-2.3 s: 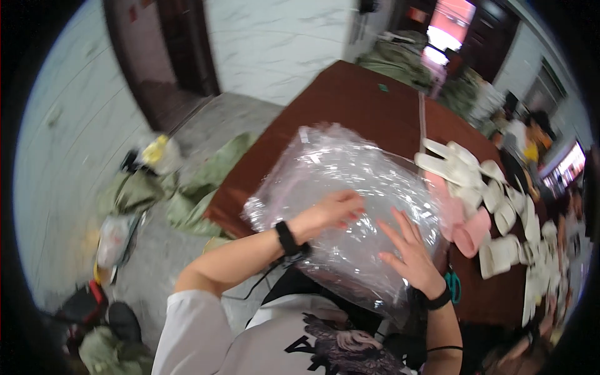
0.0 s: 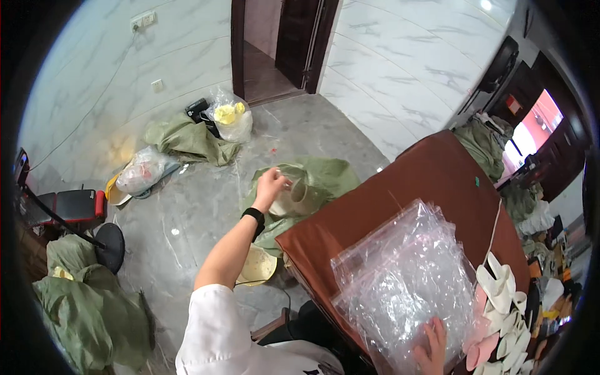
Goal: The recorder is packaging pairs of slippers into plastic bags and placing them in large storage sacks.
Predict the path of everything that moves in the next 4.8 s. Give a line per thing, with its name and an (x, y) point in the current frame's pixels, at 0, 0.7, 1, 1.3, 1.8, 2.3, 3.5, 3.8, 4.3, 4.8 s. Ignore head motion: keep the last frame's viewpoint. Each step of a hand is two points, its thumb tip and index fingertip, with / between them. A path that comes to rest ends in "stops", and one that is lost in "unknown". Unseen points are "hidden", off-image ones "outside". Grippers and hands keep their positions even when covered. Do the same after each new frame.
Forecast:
pair of white slippers: (292, 195) (418, 134) (503, 213) (491, 275) (422, 299) (431, 311) (426, 313) (436, 318) (444, 317) (433, 314)
clear plastic bag: (292, 192) (400, 100) (502, 187) (540, 308) (443, 321) (447, 327) (446, 331) (454, 336) (466, 347) (451, 342)
left hand: (283, 176)/(283, 180) (415, 21)/(424, 28) (561, 79)/(560, 80) (562, 286)/(574, 273) (421, 260)/(432, 246) (407, 247)/(405, 235) (409, 325)/(440, 312) (429, 325)/(451, 307) (451, 314)/(458, 309) (433, 327)/(444, 326)
right hand: (418, 348)/(428, 326) (416, 344)/(427, 323) (419, 334)/(430, 317) (439, 329)/(447, 314) (462, 327)/(462, 313) (464, 356)/(475, 343) (444, 350)/(460, 338) (452, 349)/(468, 339) (463, 359)/(475, 345) (433, 359)/(456, 346)

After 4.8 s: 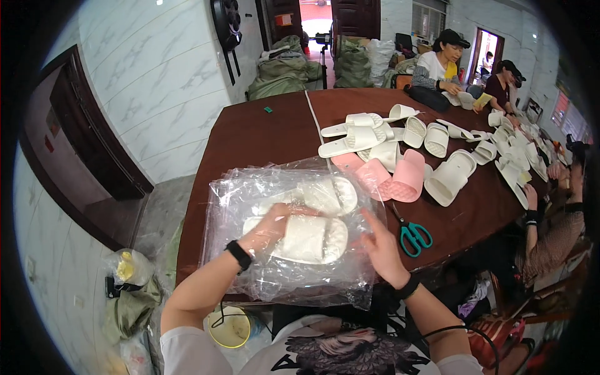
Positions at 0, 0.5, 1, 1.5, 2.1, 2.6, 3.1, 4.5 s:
pair of white slippers: (305, 220) (278, 234) (191, 208) (302, 226) (299, 228) (322, 192) (416, 132) (416, 132)
clear plastic bag: (295, 230) (296, 231) (301, 230) (285, 223) stops
left hand: (307, 229)/(319, 217) (266, 257)/(295, 245) (178, 213)/(190, 204) (311, 234)/(320, 220) (279, 276)/(280, 268) (283, 282)/(283, 273) (301, 298)/(303, 270) (177, 306)/(176, 302)
right hand: (360, 237)/(362, 209) (381, 196)/(385, 169) (383, 207)/(379, 189) (363, 209)/(360, 197) (331, 229)/(306, 224) (350, 191)/(339, 187) (412, 219)/(417, 211) (322, 293)/(309, 286)

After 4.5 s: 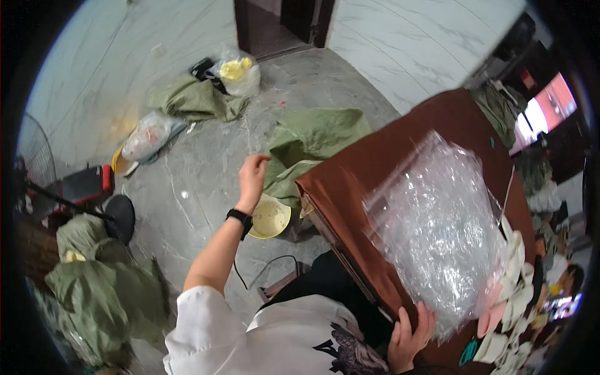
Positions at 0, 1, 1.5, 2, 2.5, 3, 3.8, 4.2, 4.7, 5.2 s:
white slipper: hidden hidden (289, 149) (313, 119) (543, 276) (468, 256) (466, 260) (466, 260) (464, 253) (467, 228)
white slipper: hidden hidden (309, 149) (392, 113) (508, 311) (444, 287) (439, 286) (439, 286) (433, 281) (434, 257)
clear plastic bag: hidden hidden (291, 150) (313, 86) (487, 208) (425, 225) (417, 230) stops
green woven sack: (309, 145) (323, 153) (343, 127) hidden hidden hidden hidden hidden hidden hidden
left hand: (264, 162)/(266, 158) (316, 162)/(313, 157) (276, 127)/(279, 131) (263, 71)/(299, 68) (570, 259)/(557, 236) (427, 209)/(432, 195) (438, 220)/(438, 213) (447, 254)/(448, 248) (443, 272)/(457, 266) (446, 234)/(454, 235)
right hand: (400, 324)/(403, 311) (391, 324)/(394, 308) (397, 306)/(398, 290) (398, 320)/(413, 308) (505, 308)/(512, 294) (468, 292)/(480, 281) (462, 295)/(471, 283) (462, 293)/(471, 283) (462, 292)/(471, 283) (463, 304)/(472, 290)

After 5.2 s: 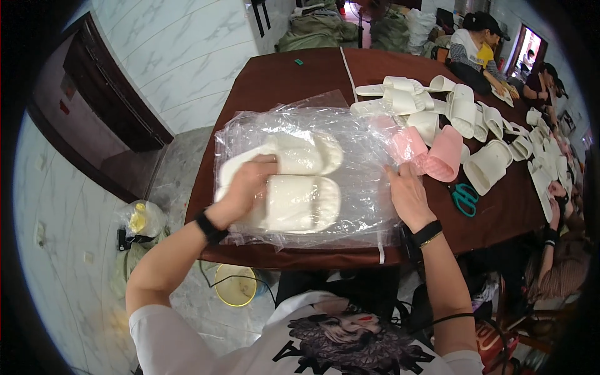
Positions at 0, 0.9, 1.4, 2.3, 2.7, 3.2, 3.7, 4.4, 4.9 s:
white slipper: (284, 157) (335, 178) (323, 179) (323, 179) (323, 179) (323, 179) (323, 179) (334, 178) (355, 149)
white slipper: (286, 204) (332, 219) (325, 221) (325, 221) (325, 221) (325, 221) (325, 221) (357, 241) (345, 233)
teal-handled scissors: (463, 196) (463, 196) (458, 202) (383, 193) (359, 191) (453, 212) (449, 215) stops
left hand: (279, 180)/(287, 172) (324, 191)/(325, 182) (329, 203)/(327, 201) (315, 195)/(319, 198) (320, 197)/(324, 199) (202, 268)/(207, 266) (229, 257)/(232, 252) (308, 195)/(312, 166) (319, 186)/(315, 171)
right hand: (397, 184)/(390, 167) (474, 198)/(472, 183) (470, 210)/(467, 193) (402, 208)/(405, 179) (378, 202)/(378, 183) (454, 220)/(463, 208) (380, 224)/(353, 204) (394, 270)/(391, 260) (357, 260)/(366, 250)

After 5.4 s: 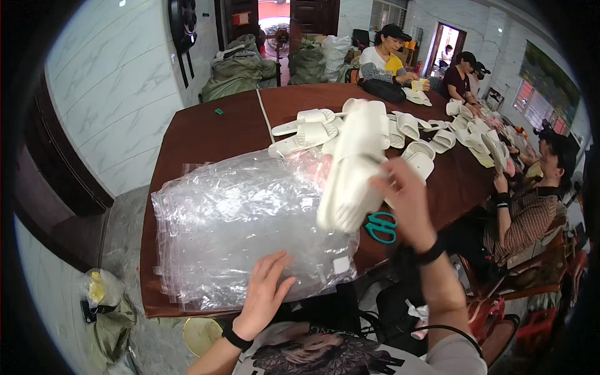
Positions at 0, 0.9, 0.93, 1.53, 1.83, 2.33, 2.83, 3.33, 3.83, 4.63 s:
white slipper: (361, 150) hidden hidden hidden hidden hidden hidden (424, 132) stops
pair of white slippers: hidden hidden hidden hidden hidden hidden (155, 294) (98, 267) (266, 227) (257, 227)
clear plastic bag: hidden hidden hidden hidden hidden hidden (155, 289) (109, 256) (255, 216) (248, 212)
green woven sack: hidden (131, 289) (131, 289) (158, 274) (160, 275) (156, 268) (128, 278) stops
left hand: (290, 280)/(287, 260) (206, 311)/(209, 303) (189, 317)/(195, 311) (182, 278)/(185, 279) (176, 265)/(176, 261) (196, 288)/(192, 281) (143, 293)/(146, 291) (76, 258)/(65, 241) (230, 212)/(227, 202) (200, 200)/(206, 195)
right hand: (372, 181)/(379, 172) (304, 218)/(291, 196) (306, 216)/(292, 194) (321, 207)/(312, 183) (322, 213)/(310, 189) (323, 226)/(312, 202) (301, 229)/(293, 203) (293, 226)/(282, 204) (304, 213)/(293, 194) (299, 239)/(292, 219)

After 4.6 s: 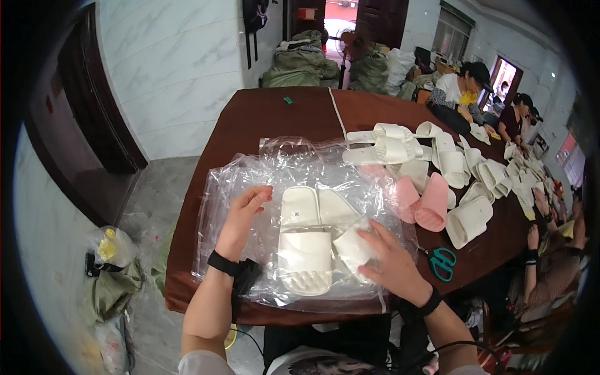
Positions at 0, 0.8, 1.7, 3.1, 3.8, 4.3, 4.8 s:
pair of white slippers: (326, 239) (356, 249) (328, 247) (242, 221) (266, 177) (431, 143) (455, 174)
clear plastic bag: (321, 220) (323, 239) (319, 241) (292, 236) (324, 237) (316, 247) (316, 247)
left hand: (265, 194)/(271, 190) (299, 229)/(294, 217) (324, 261)/(350, 235) (258, 225)/(268, 206) (261, 198)/(277, 170) (436, 135)/(446, 118) (311, 246)/(343, 211)
right hand: (369, 261)/(367, 239) (407, 225)/(401, 192) (387, 256)/(402, 214) (397, 245)/(391, 223) (399, 247)/(386, 221) (469, 147)/(469, 136) (393, 203)/(393, 180)

